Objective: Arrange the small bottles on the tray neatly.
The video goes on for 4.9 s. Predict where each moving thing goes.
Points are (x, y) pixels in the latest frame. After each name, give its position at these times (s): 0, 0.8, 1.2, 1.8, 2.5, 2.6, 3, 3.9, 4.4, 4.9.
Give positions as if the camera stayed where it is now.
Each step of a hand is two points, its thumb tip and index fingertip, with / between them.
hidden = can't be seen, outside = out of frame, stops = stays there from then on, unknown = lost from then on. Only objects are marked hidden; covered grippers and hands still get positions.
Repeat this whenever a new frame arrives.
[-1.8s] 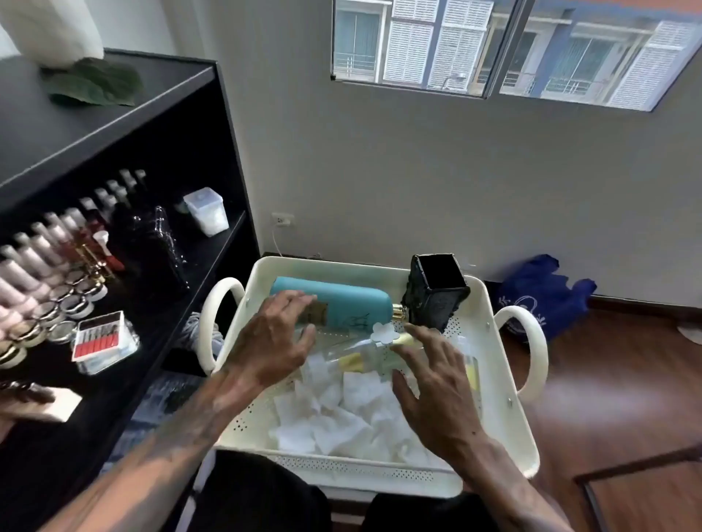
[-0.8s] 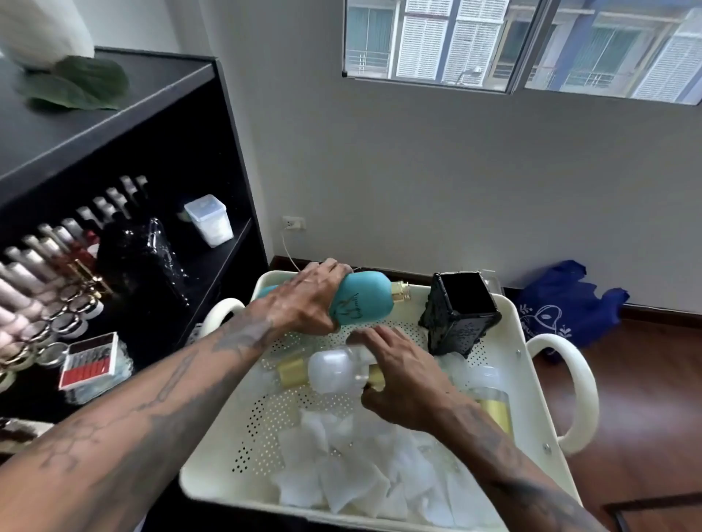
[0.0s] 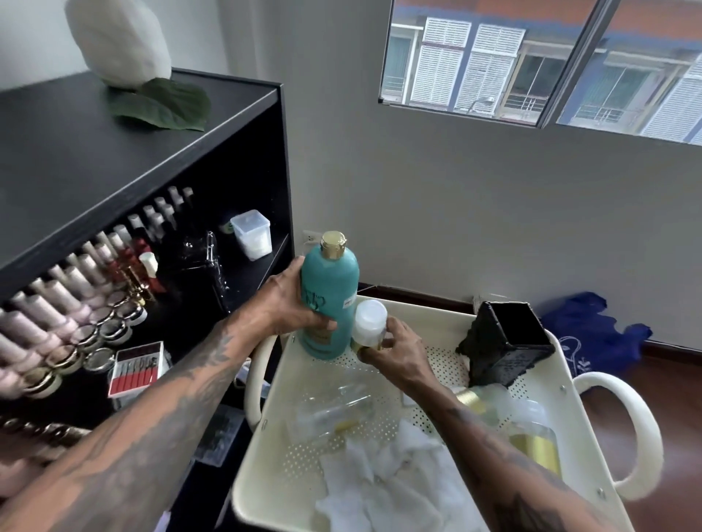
small clear bottle with gold label: (332, 411) (310, 422) (419, 356) (405, 329) (418, 333) (413, 333) stops
small pale green bottle: (474, 405) (474, 405) (474, 405) (474, 405) (491, 419) (502, 415) (472, 337) (467, 348) stops
small clear bottle with gold label: (534, 444) (534, 444) (534, 444) (534, 444) (534, 444) (534, 444) (534, 444) (524, 440) (492, 376) (479, 350)
left hand: (333, 327)/(319, 265) (332, 331)/(309, 279) (360, 295)/(322, 246) (356, 296)/(321, 249) (412, 330)/(418, 301) (406, 324)/(411, 303) (405, 316)/(408, 310) (462, 404)/(461, 378) (446, 423)/(431, 408) (443, 351)/(462, 313)
right hand: (358, 349)/(377, 317) (344, 429)/(318, 384) (404, 378)/(429, 337) (423, 357)/(424, 317) (489, 431)/(485, 384) (487, 422)/(491, 371) (464, 331)/(462, 294) (506, 435)/(547, 409) (473, 384)/(501, 346) (470, 364)/(494, 319)

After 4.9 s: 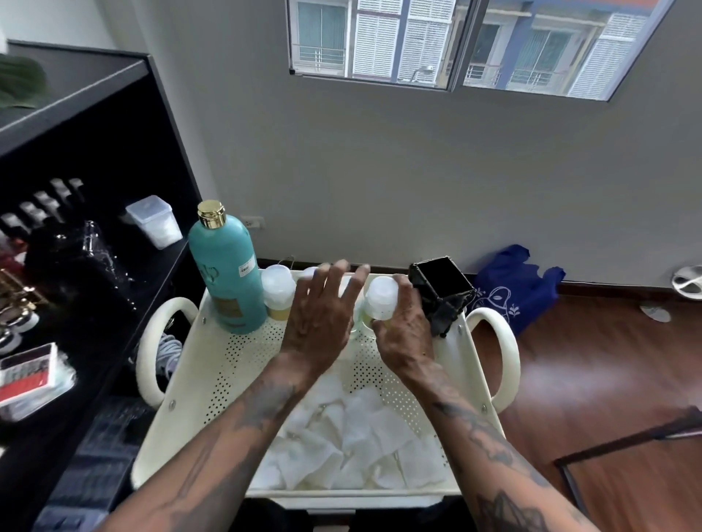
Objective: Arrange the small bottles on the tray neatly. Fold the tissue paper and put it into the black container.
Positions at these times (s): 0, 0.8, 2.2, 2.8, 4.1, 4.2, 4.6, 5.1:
black square container: (441, 293) (441, 293) (448, 387) (443, 367) stops
white tissue square: hidden hidden (423, 482) (414, 456) (366, 451) (367, 452) (373, 468) (448, 355)
left hand: (344, 309)/(358, 272) (352, 286)/(363, 260) (355, 440)/(355, 401) (366, 426)/(370, 423) (311, 421)/(306, 406) (309, 421)/(307, 416) (299, 412)/(300, 443) (306, 412)/(302, 443)
right hand: (375, 319)/(392, 274) (314, 368)/(322, 340) (433, 409)/(433, 377) (432, 445)/(422, 435) (345, 421)/(338, 417) (345, 422)/(339, 417) (383, 425)/(370, 414) (453, 331)/(441, 326)

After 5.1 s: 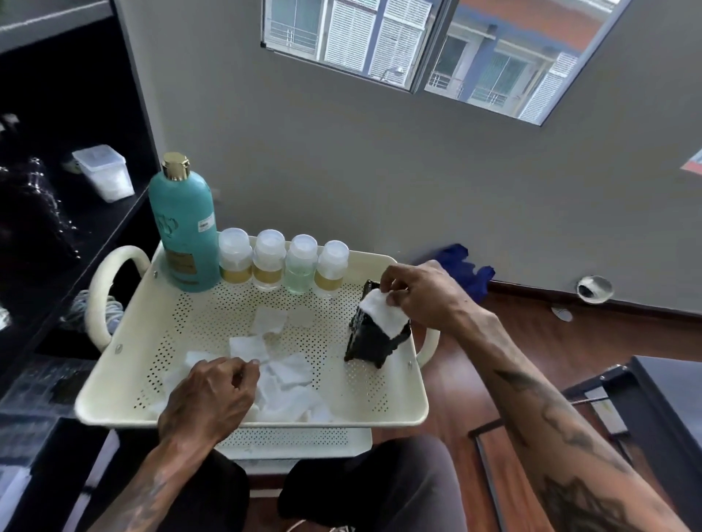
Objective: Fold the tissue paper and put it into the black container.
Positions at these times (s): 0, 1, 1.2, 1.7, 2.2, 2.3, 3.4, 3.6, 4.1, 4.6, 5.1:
black square container: (377, 328) (383, 323) (387, 321) (388, 343) (390, 343) (389, 343) (386, 343) (385, 341) (384, 344) (380, 340) (378, 343)
white tissue square: (291, 370) (291, 370) (291, 370) (296, 369) (300, 385) (302, 388) (311, 325) (382, 288) (385, 314) (388, 339) hidden
left hand: (254, 358)/(248, 387) (259, 362)/(255, 372) (272, 375)/(273, 362) (300, 384)/(297, 372) (298, 380)/(301, 386) (302, 388)/(298, 392) (308, 333)/(304, 308) (372, 302)/(372, 287) (377, 330)/(380, 330) (378, 311)/(396, 315) (267, 411)/(270, 401)
right hand: (390, 294)/(380, 290) (389, 341)/(390, 323) (388, 336)/(401, 281) (390, 355)/(402, 300) (389, 355)/(402, 300) (388, 355)/(402, 300) (388, 354)/(402, 298) (387, 356)/(404, 298) (385, 354)/(415, 300) (385, 355)/(412, 297) (330, 395)/(327, 387)

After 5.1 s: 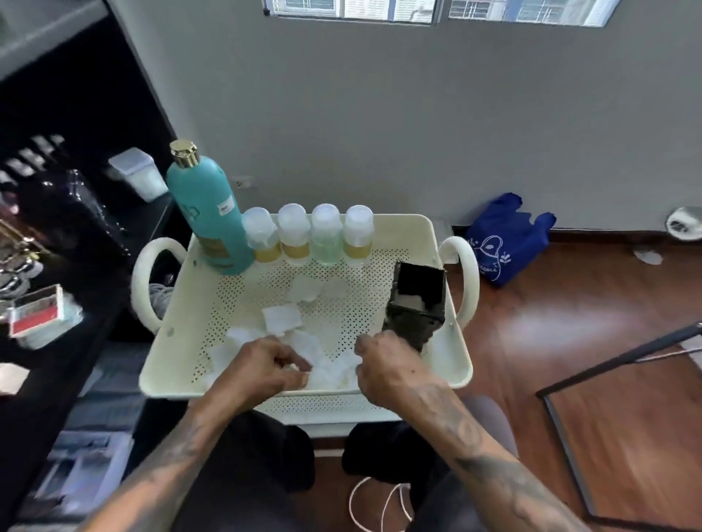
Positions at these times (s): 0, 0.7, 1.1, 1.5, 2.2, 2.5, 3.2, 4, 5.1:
black square container: (416, 304) (416, 304) (416, 304) (416, 304) (408, 306) (410, 304) (409, 304) (410, 303) (402, 306)
white tissue square: (348, 367) (349, 364) (423, 258) hidden hidden hidden hidden hidden hidden
white tissue square: (302, 349) (306, 345) (305, 345) (306, 344) (302, 335) (292, 334) (385, 260) (417, 292) hidden
left hand: (307, 380)/(309, 371) (291, 366)/(305, 362) (299, 363)/(304, 360) (302, 361)/(304, 361) (290, 332)/(292, 337) (271, 323)/(284, 316) (382, 253)/(392, 246) (392, 275)/(412, 266) (306, 366)/(306, 354)
right hand: (364, 361)/(362, 354) (344, 360)/(340, 353) (440, 234)/(428, 234) (422, 281)/(418, 284) (432, 303)/(420, 257) (418, 321)/(430, 259) (420, 318)/(433, 257) (417, 317)/(433, 255) (391, 325)/(400, 275)

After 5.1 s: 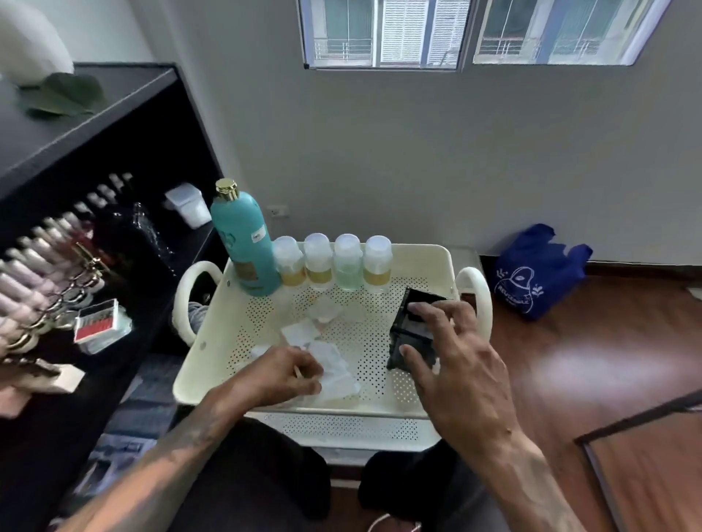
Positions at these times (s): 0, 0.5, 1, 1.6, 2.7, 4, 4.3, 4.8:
black square container: (415, 331) (415, 331) (415, 331) (415, 331) (417, 330) (422, 330) (419, 329) (398, 331)
white tissue square: (340, 384) (335, 383) (420, 302) (420, 317) (423, 323) hidden hidden hidden
left hand: (321, 387)/(323, 375) (314, 368)/(326, 370) (323, 371)/(319, 352) (316, 356)/(320, 347) (318, 357)/(322, 347) (411, 339)/(429, 330) (393, 338)/(403, 338) (306, 404)/(304, 387)
right hand: (399, 350)/(408, 303) (347, 378)/(339, 368) (440, 293)/(432, 289) (439, 304)/(428, 290) (419, 347)/(432, 288) (417, 344)/(435, 283) (417, 346)/(433, 282) (410, 350)/(431, 281)

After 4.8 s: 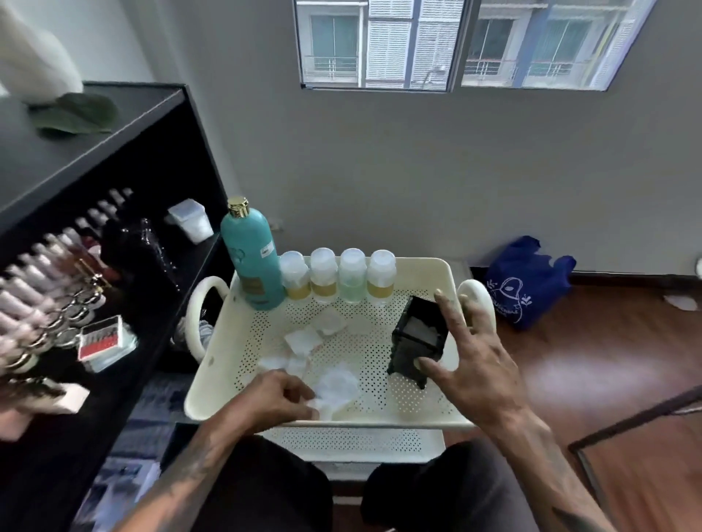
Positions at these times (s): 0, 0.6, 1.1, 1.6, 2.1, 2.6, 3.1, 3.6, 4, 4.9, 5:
black square container: (417, 340) (417, 340) (417, 340) (417, 340) (417, 340) (417, 340) (410, 350) (424, 343) (425, 357) (427, 338) (428, 338)
white tissue square: (339, 384) (334, 384) (332, 387) (344, 374) (439, 273) (407, 326) (412, 337) (412, 337) hidden hidden hidden
white tissue sheet: (315, 405) (306, 399) (306, 397) (306, 395) (305, 398) (307, 394) (286, 384) (391, 322) (430, 335) (421, 329) (420, 332)
left hand: (318, 416)/(315, 399) (299, 385)/(308, 386) (299, 385)/(305, 391) (300, 384)/(308, 389) (319, 390)/(312, 390) (310, 386)/(315, 386) (282, 362)/(289, 370) (399, 300)/(404, 306) (442, 321)/(444, 312) (388, 363)/(409, 351) (386, 357)/(396, 356)
right hand: (422, 359)/(440, 293) (344, 385)/(344, 387) (326, 395)/(332, 383) (350, 367)/(347, 361) (437, 292)/(435, 289) (396, 328)/(430, 361) (404, 375)/(430, 305) (405, 365)/(451, 310) stops

